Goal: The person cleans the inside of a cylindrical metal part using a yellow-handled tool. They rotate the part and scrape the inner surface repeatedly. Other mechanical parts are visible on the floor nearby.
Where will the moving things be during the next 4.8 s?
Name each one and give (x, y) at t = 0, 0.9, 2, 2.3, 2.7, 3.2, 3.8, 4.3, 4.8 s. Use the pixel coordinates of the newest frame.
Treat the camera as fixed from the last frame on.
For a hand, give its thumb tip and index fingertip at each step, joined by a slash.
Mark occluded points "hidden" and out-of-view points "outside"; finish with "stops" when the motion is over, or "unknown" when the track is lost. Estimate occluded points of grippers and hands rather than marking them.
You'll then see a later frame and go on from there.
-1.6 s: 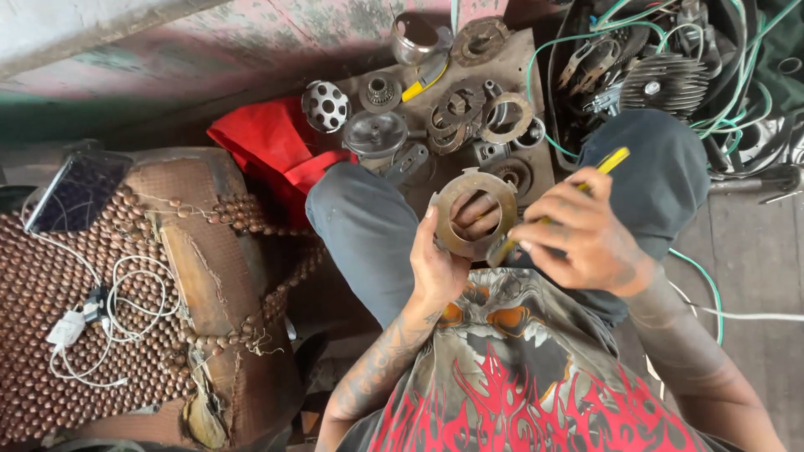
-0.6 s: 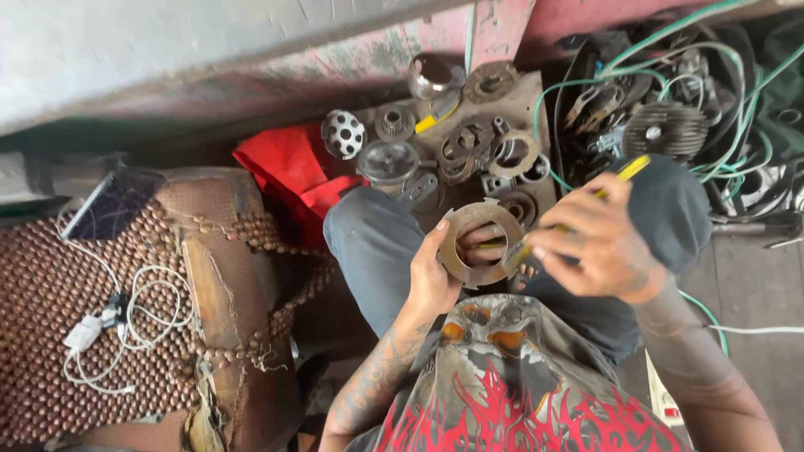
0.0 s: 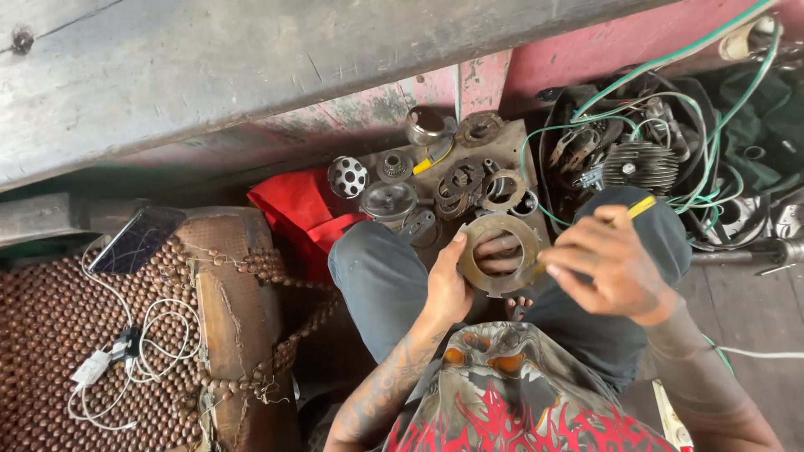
tabbed metal clutch plate ring: (498, 254) (493, 278) (538, 366) (541, 409) (514, 386) (487, 338) (498, 347) (475, 316) (473, 248)
yellow-handled wire brush: (585, 239) (591, 264) (656, 353) (659, 400) (622, 391) (641, 320) (662, 318) (575, 304) (585, 195)
left hand: (465, 235)/(499, 229) (463, 259)/(479, 258) (502, 346)/(535, 331) (501, 398)/(526, 364) (475, 377)/(497, 342) (454, 347)/(473, 304) (486, 368)/(501, 327) (464, 331)/(472, 289) (462, 260)/(466, 222)
right hand: (548, 264)/(543, 264) (553, 279)/(556, 280) (615, 368)/(609, 360) (614, 416)/(607, 407) (582, 405)/(575, 395) (576, 329)/(572, 317) (585, 324)/(581, 314) (535, 324)/(538, 319) (527, 216)/(525, 211)

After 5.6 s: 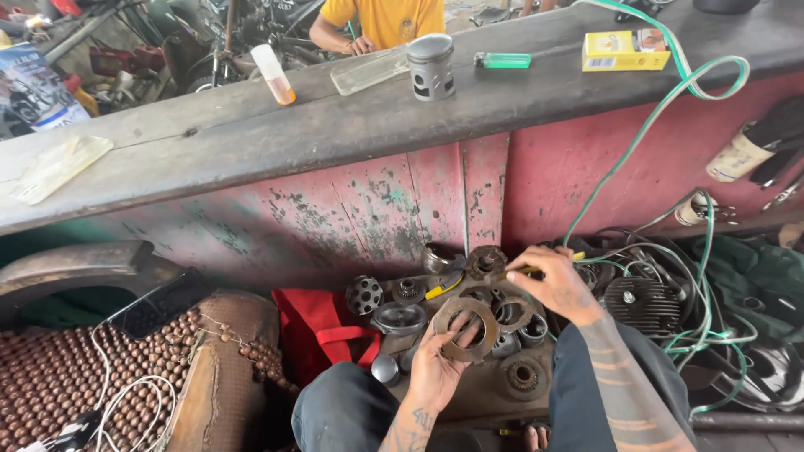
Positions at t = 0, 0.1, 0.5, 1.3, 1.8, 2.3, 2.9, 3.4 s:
tabbed metal clutch plate ring: (465, 329) (462, 329) (474, 328) stops
yellow-handled wire brush: (535, 267) (514, 283) (522, 290) (544, 278) (538, 281) (548, 280) (561, 269) (509, 295)
left hand: (451, 333)/(452, 304) (451, 333)/(451, 305) (460, 329)/(462, 302) (465, 328)/(462, 299) (463, 329)/(461, 299) (466, 331)/(464, 304) (469, 338)/(463, 305) (474, 347)/(463, 304)
right hand: (506, 279)/(506, 279) (494, 294)/(493, 294) (499, 298)/(500, 298) (521, 289)/(519, 287) (513, 294)/(515, 294) (518, 292)/(522, 290) (523, 277)/(527, 274) (479, 302)/(479, 302)

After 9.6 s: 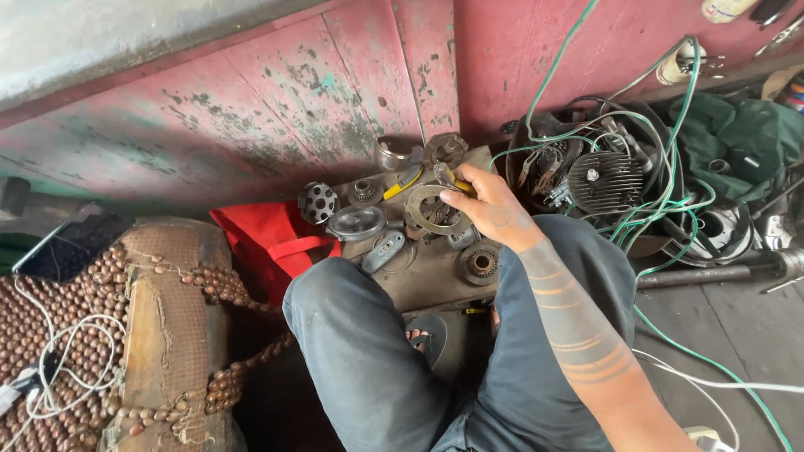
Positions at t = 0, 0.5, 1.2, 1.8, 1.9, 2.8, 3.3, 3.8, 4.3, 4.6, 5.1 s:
tabbed metal clutch plate ring: (438, 210) (441, 207) (403, 208) (379, 198) (386, 204) (396, 200) (404, 194) (407, 198) stops
yellow-handled wire brush: (461, 185) (466, 184) (429, 175) (405, 177) (399, 189) (406, 186) (416, 171) (423, 175) (428, 190) (428, 185) (423, 191)
right hand: (441, 195)/(447, 193) (445, 192)/(444, 189) (412, 180)/(424, 175) (402, 172)/(405, 166) (387, 186)/(388, 181) (394, 184)/(396, 179) (408, 170)/(409, 168) (418, 171)/(419, 168) (413, 177)/(410, 178) (416, 175)/(414, 174) (414, 183)/(412, 181)

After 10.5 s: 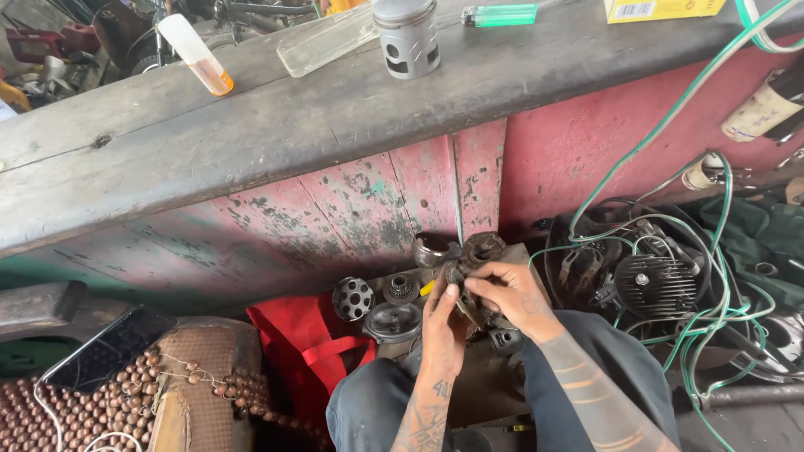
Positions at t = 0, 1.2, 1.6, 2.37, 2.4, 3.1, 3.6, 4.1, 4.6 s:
yellow-handled wire brush: (475, 288) (478, 283) (487, 276) (493, 285) (491, 290) (484, 291) (496, 301) stops
left hand: (457, 288)/(453, 264) (457, 279)/(453, 261) (467, 277)/(471, 260) (457, 274)/(476, 276) (456, 274)/(475, 276) (455, 277)/(474, 285) (459, 279)/(468, 279) (467, 284)/(464, 276) (471, 289)/(459, 275)
right hand: (468, 282)/(464, 281) (470, 279)/(466, 279) (472, 265)/(473, 268) (477, 279)/(479, 281) stops

